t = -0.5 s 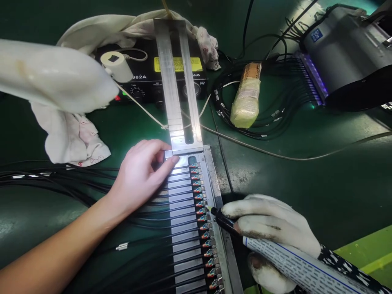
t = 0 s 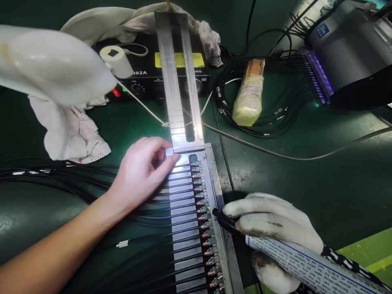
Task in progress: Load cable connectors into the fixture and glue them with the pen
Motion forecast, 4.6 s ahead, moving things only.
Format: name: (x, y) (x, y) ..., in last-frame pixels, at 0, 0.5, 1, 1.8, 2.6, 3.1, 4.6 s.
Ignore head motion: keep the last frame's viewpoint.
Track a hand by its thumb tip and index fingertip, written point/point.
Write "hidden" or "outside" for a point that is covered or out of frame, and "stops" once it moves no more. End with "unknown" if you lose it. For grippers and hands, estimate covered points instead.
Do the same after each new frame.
glue pen with printed white barrel and black tip: (292, 260) (292, 258) (305, 271) (299, 279) (297, 272) (301, 281) (306, 293)
right hand: (252, 253)/(239, 233) (256, 250)/(240, 231) (270, 275)/(248, 239) (255, 273)/(242, 247) (256, 264)/(242, 241) (265, 275)/(243, 248) outside/(246, 258)

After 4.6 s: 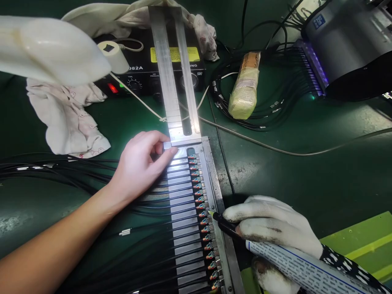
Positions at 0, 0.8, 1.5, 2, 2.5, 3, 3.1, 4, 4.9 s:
glue pen with printed white barrel and black tip: (292, 265) (292, 257) (297, 276) (301, 280) (299, 278) (300, 276) (307, 284) outside outside
right hand: (257, 273)/(240, 238) (252, 253)/(238, 229) (262, 272)/(243, 246) (268, 279)/(245, 249) (263, 276)/(243, 247) (263, 273)/(243, 243) (272, 284)/(248, 248) outside/(246, 263) outside/(256, 269)

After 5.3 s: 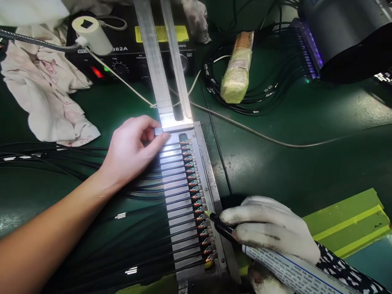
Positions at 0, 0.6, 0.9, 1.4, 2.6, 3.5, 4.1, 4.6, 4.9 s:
glue pen with printed white barrel and black tip: (288, 271) (290, 274) (290, 272) (287, 265) (295, 293) (294, 289) outside outside outside
right hand: (263, 269)/(234, 241) (268, 264)/(238, 248) (266, 260)/(237, 243) (255, 268)/(235, 240) (276, 281)/(239, 258) (269, 273)/(238, 254) outside/(244, 261) outside/(242, 273) outside/(241, 271)

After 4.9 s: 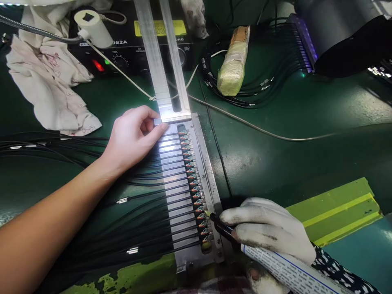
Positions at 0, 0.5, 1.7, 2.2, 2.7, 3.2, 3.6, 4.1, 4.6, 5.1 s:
glue pen with printed white barrel and black tip: (286, 272) (290, 276) (297, 285) (292, 293) outside outside outside (292, 288) outside outside
right hand: (253, 277)/(233, 243) (262, 268)/(235, 246) (271, 278)/(243, 251) outside/(236, 255) (272, 283)/(235, 258) (251, 285)/(238, 261) (285, 291)/(240, 257) (259, 287)/(237, 253) outside/(245, 271) outside/(241, 267)

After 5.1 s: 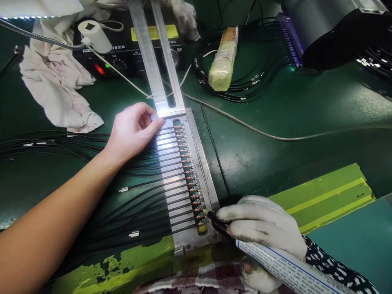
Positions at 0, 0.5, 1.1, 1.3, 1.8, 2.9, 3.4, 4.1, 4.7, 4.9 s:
glue pen with printed white barrel and black tip: (281, 268) (285, 272) (283, 269) (282, 268) (292, 278) (293, 287) (293, 285) (291, 281) outside (296, 293)
right hand: (249, 266)/(229, 237) (260, 282)/(232, 242) (252, 272)/(231, 240) (250, 267)/(230, 238) (266, 283)/(239, 245) (258, 288)/(236, 254) (258, 283)/(236, 252) (254, 279)/(234, 248) outside/(237, 258) outside/(237, 260)

